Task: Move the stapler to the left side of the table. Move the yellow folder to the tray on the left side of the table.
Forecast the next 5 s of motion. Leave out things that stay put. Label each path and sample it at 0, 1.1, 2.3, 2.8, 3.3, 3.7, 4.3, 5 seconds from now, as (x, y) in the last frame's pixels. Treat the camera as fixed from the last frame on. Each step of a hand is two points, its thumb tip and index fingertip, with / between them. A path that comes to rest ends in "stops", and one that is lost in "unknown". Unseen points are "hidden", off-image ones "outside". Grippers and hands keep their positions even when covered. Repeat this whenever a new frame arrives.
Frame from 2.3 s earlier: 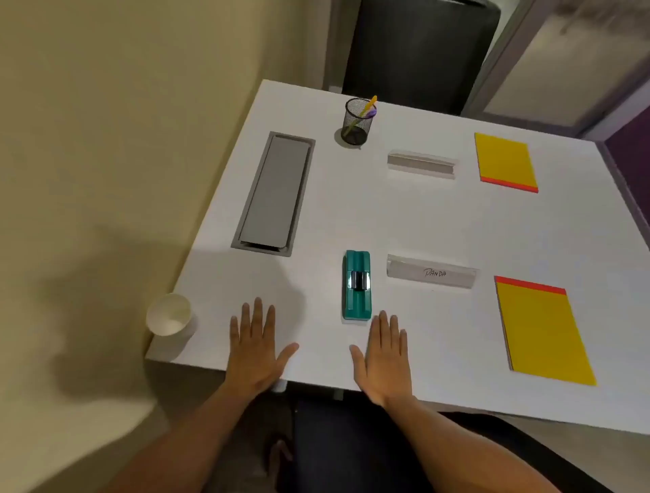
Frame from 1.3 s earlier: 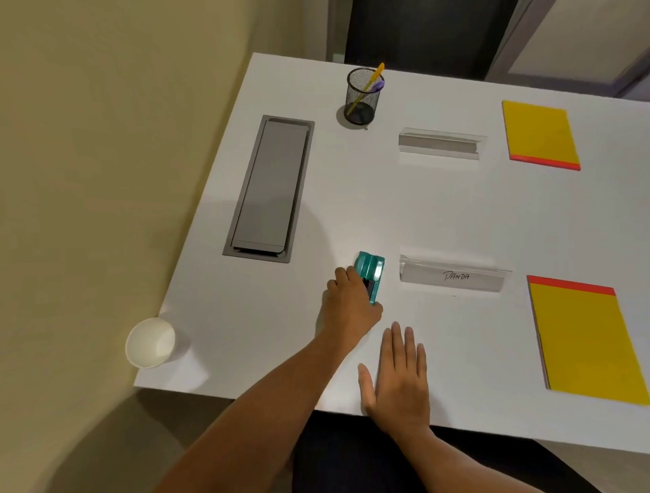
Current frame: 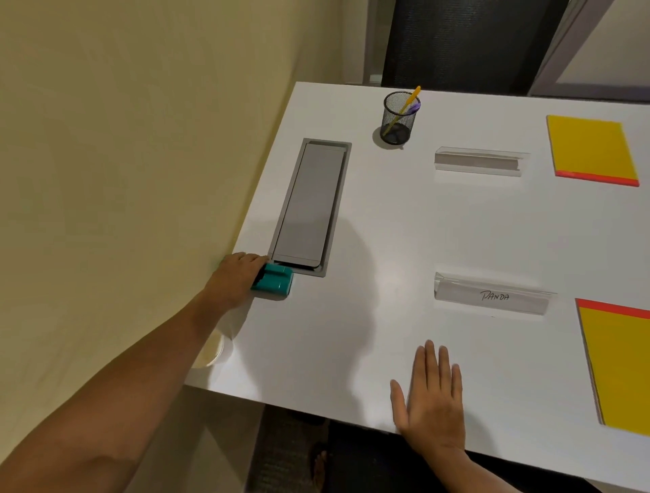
yellow folder with red strip: (622, 366) (622, 366) (630, 370) (618, 376) (607, 382) (599, 386) (646, 410) outside
left hand: (252, 285)/(265, 255) (455, 399)/(443, 338) outside unknown
right hand: (397, 385)/(423, 353) (570, 461)/(598, 387) outside unknown

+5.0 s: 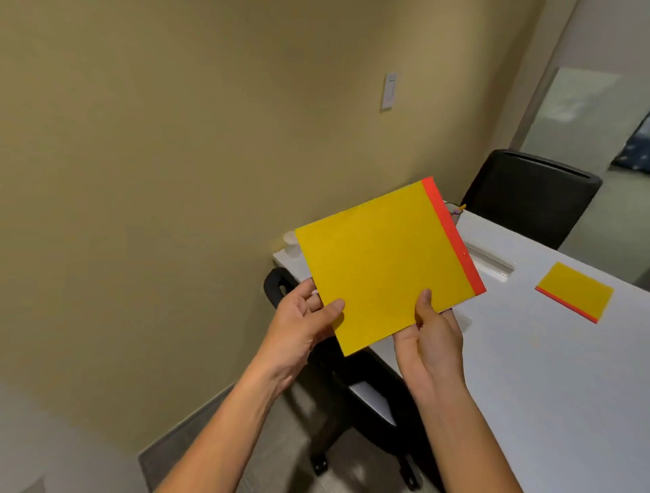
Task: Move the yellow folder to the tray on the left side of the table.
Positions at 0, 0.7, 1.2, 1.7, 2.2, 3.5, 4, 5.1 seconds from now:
yellow folder with red strip: (388, 264) (289, 258) (299, 249) (312, 237) (344, 245) (368, 227) (361, 234) (364, 240)
left hand: (341, 304)/(341, 278) (239, 239)/(247, 223) (262, 196)/(269, 191) (263, 223)/(273, 214) (302, 225)/(312, 209) (344, 218)/(350, 210) (342, 228)/(348, 220) (381, 221)/(386, 219)
right hand: (415, 292)/(417, 280) (334, 244)/(347, 231) (326, 233)/(327, 241) (315, 242)/(311, 244) (343, 259)/(345, 256) (369, 232)/(372, 232) (365, 238)/(365, 238) (383, 230)/(393, 230)

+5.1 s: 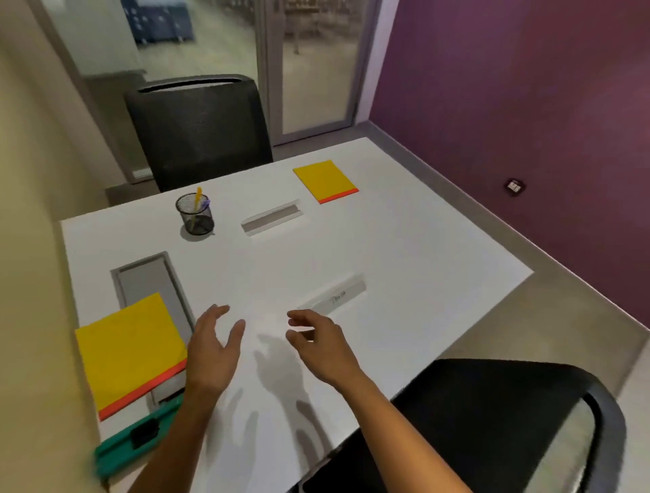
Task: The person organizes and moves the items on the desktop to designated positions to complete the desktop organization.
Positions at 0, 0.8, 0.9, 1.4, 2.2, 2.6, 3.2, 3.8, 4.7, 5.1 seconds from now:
left hand: (238, 323)/(227, 309) (554, 428)/(546, 399) (620, 443)/(612, 414) outside outside outside (630, 122)/(615, 113) (538, 63)/(523, 57) (419, 47)/(406, 47) (373, 49)/(356, 49)
right hand: (288, 331)/(286, 312) (600, 436)/(602, 397) outside outside outside outside (645, 125)/(642, 111) (538, 73)/(533, 63) (425, 47)/(417, 41) (377, 46)/(368, 41)

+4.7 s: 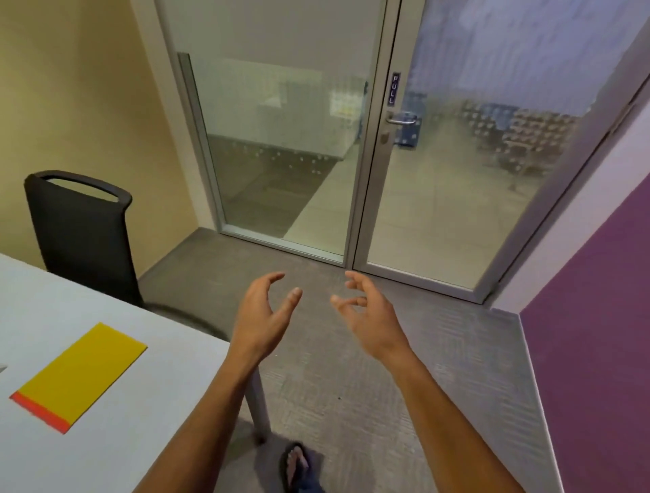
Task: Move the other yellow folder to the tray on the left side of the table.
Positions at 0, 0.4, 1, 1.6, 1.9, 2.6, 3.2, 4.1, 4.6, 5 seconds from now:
yellow folder with red strip: (79, 376) (79, 376) (79, 376) (79, 376) (79, 376) (86, 371) (94, 376) (85, 362) (98, 310) (140, 251)
left hand: (299, 286)/(284, 268) (277, 237)/(256, 225) (238, 203)/(202, 201) (167, 216)/(133, 226) (115, 249)/(79, 270) (88, 354)/(61, 394) (77, 378)/(76, 423) (40, 380)/(38, 385) (50, 319)/(43, 328) (111, 246)/(104, 247)
right hand: (333, 292)/(344, 269) (297, 236)/(304, 221) (245, 210)/(249, 182) (179, 201)/(160, 191) (117, 238)/(91, 227) (90, 329)/(63, 336) (106, 339)/(62, 354) (81, 329)/(64, 337) (87, 276)/(86, 282) (140, 222)/(135, 221)

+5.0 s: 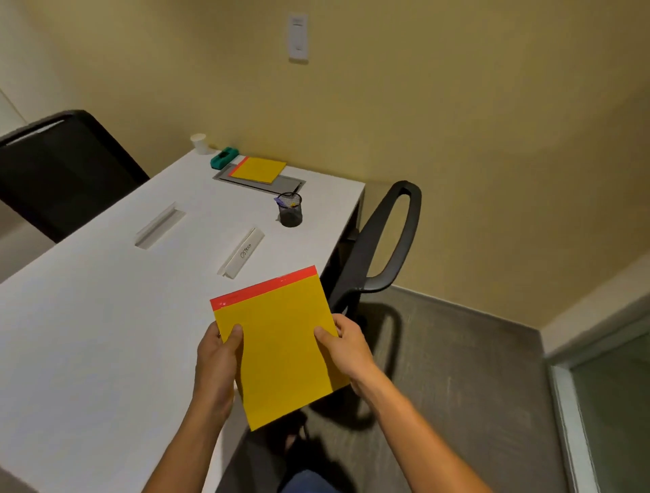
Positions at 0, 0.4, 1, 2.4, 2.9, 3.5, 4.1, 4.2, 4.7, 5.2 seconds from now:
yellow folder with red strip: (280, 346) (334, 355) (385, 292) (479, 199) (431, 142) (372, 148) (348, 134) (344, 134) (311, 142) (273, 150)
left hand: (237, 323)/(241, 314) (296, 323)/(297, 311) (355, 261)/(360, 254) (454, 177)/(451, 170) (416, 151)/(416, 144) (360, 150)/(360, 145) (341, 136)/(338, 125) (335, 137)/(327, 131) (300, 144)/(291, 143) (263, 150)/(258, 152)
right hand: (318, 326)/(313, 321) (373, 337)/(367, 330) (418, 283)/(413, 278) (492, 188)/(488, 182) (447, 131)/(447, 126) (383, 138)/(377, 135) (358, 124)/(350, 124) (356, 122)/(348, 121) (321, 130)/(317, 133) (280, 140)/(282, 138)

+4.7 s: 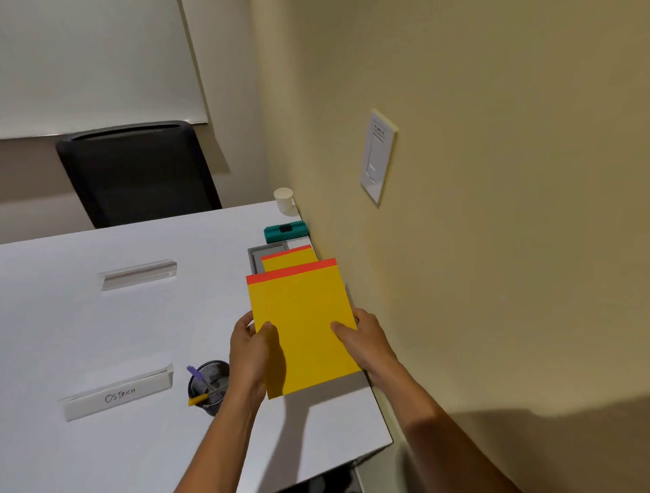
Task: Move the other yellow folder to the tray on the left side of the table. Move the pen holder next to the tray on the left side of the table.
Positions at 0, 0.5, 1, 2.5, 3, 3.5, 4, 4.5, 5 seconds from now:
yellow folder with red strip: (304, 326) (287, 279) (289, 273) (292, 271) stops
black mesh pen holder with pens: (211, 387) (211, 387) (211, 387) (211, 387) (211, 387) (211, 387) (211, 387) (209, 386) (270, 325)
left hand: (266, 324)/(261, 310) (263, 274)/(261, 271) (276, 272)/(273, 268) (287, 274)/(268, 264) (309, 334)/(298, 321) (290, 421)/(277, 391) (286, 417)/(275, 390) (284, 416)/(278, 409) (284, 418)/(272, 394)
right hand: (332, 320)/(342, 311) (303, 273)/(326, 266) (299, 274)/(321, 262) (303, 287)/(322, 269) (310, 303)/(320, 286) (290, 355)/(298, 329) (240, 402)/(240, 352) (211, 407)/(209, 353) (257, 342)/(275, 300)

